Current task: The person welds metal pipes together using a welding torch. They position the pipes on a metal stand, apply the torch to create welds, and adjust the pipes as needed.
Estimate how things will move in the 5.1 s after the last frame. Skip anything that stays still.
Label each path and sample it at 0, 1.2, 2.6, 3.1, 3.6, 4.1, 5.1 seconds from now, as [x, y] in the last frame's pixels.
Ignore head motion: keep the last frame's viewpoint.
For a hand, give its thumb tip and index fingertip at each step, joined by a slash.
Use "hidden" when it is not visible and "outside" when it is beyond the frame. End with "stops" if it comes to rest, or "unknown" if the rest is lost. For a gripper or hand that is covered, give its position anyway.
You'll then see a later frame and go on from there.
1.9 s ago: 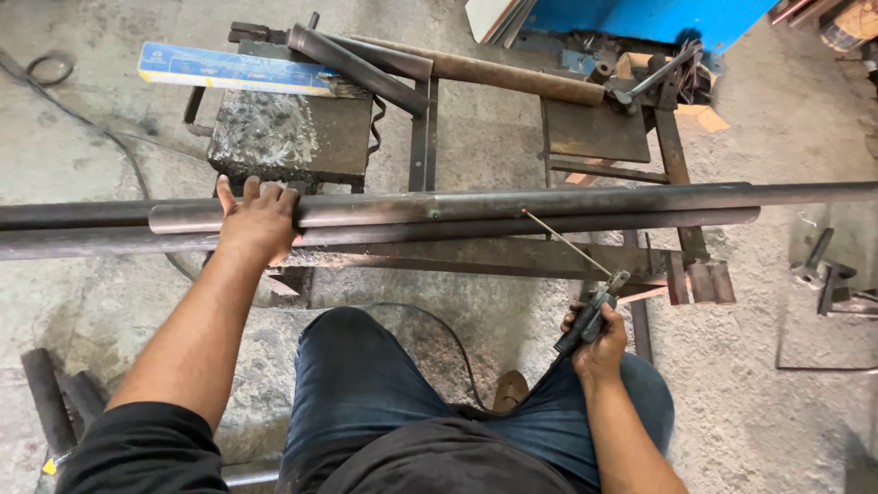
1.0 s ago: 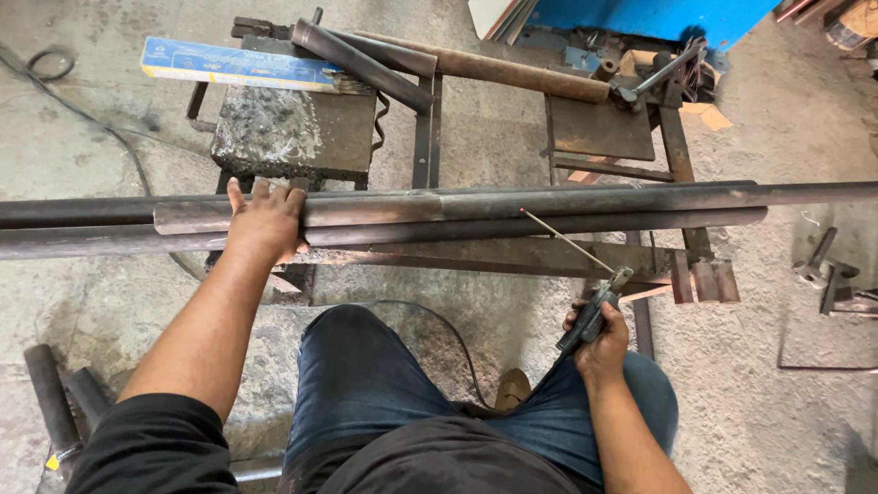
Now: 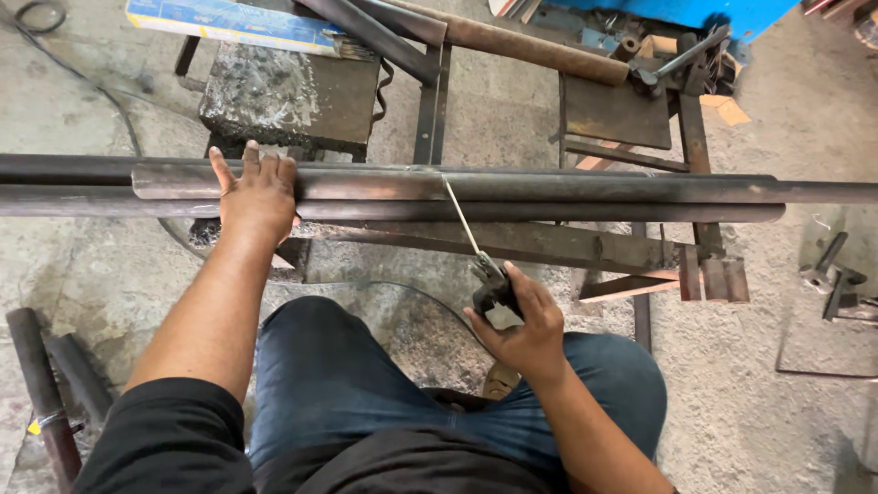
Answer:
left hand: [295, 214]/[288, 158] [289, 207]/[291, 152] [298, 208]/[290, 150] [293, 208]/[289, 148] [294, 204]/[292, 150] [296, 207]/[290, 149] [287, 194]/[288, 154]

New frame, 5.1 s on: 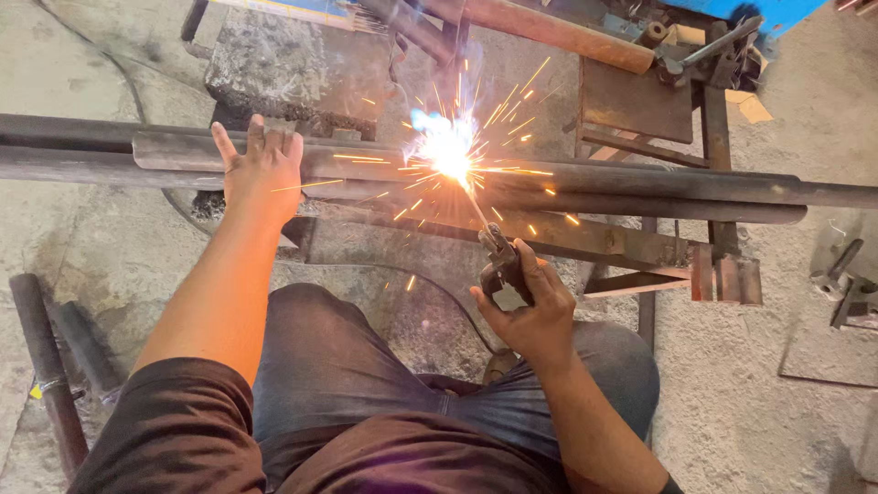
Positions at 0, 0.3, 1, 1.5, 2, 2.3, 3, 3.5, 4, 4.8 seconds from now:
welding electrode holder with rod: [505, 265] [511, 264] [502, 263] [512, 264] [502, 262] [501, 265] [504, 263] [502, 261] [542, 256] [563, 253]
long jointed steel pipe: [508, 173] [505, 173] [504, 173] [504, 175] [502, 173] [504, 174] [505, 174] [506, 174] [512, 180] [561, 196]
left hand: [287, 183]/[287, 141] [300, 199]/[288, 135] [296, 198]/[288, 137] [295, 196]/[289, 140] [297, 196]/[289, 137] [297, 194]/[289, 138] [298, 197]/[292, 136] [300, 190]/[293, 132] [298, 204]/[292, 154] [361, 224]/[345, 180]
right hand: [477, 290]/[518, 237] [480, 287]/[526, 239] [474, 288]/[512, 235] [480, 286]/[525, 237] [474, 289]/[512, 234] [474, 286]/[512, 235] [476, 290]/[514, 235] [479, 290]/[515, 240] [500, 280]/[550, 231] [518, 271]/[583, 226]

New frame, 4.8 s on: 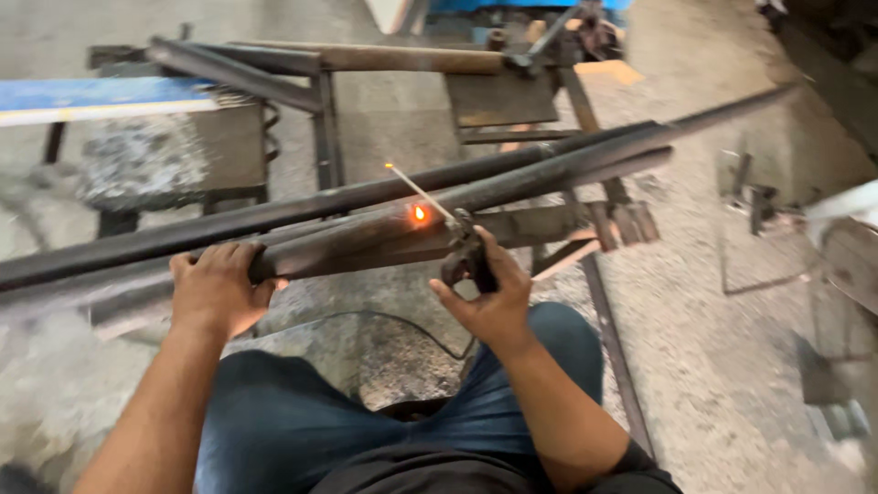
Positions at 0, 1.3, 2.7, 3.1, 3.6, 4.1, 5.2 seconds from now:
welding electrode holder with rod: [469, 255] [532, 273] [509, 279] stops
long jointed steel pipe: [466, 199] [481, 181] [474, 188] stops
left hand: [282, 281]/[253, 243] [286, 297]/[269, 258] [283, 308]/[270, 267] [324, 282]/[307, 249] stops
right hand: [436, 284]/[478, 227] [498, 290]/[545, 258] [479, 298]/[514, 265] stops

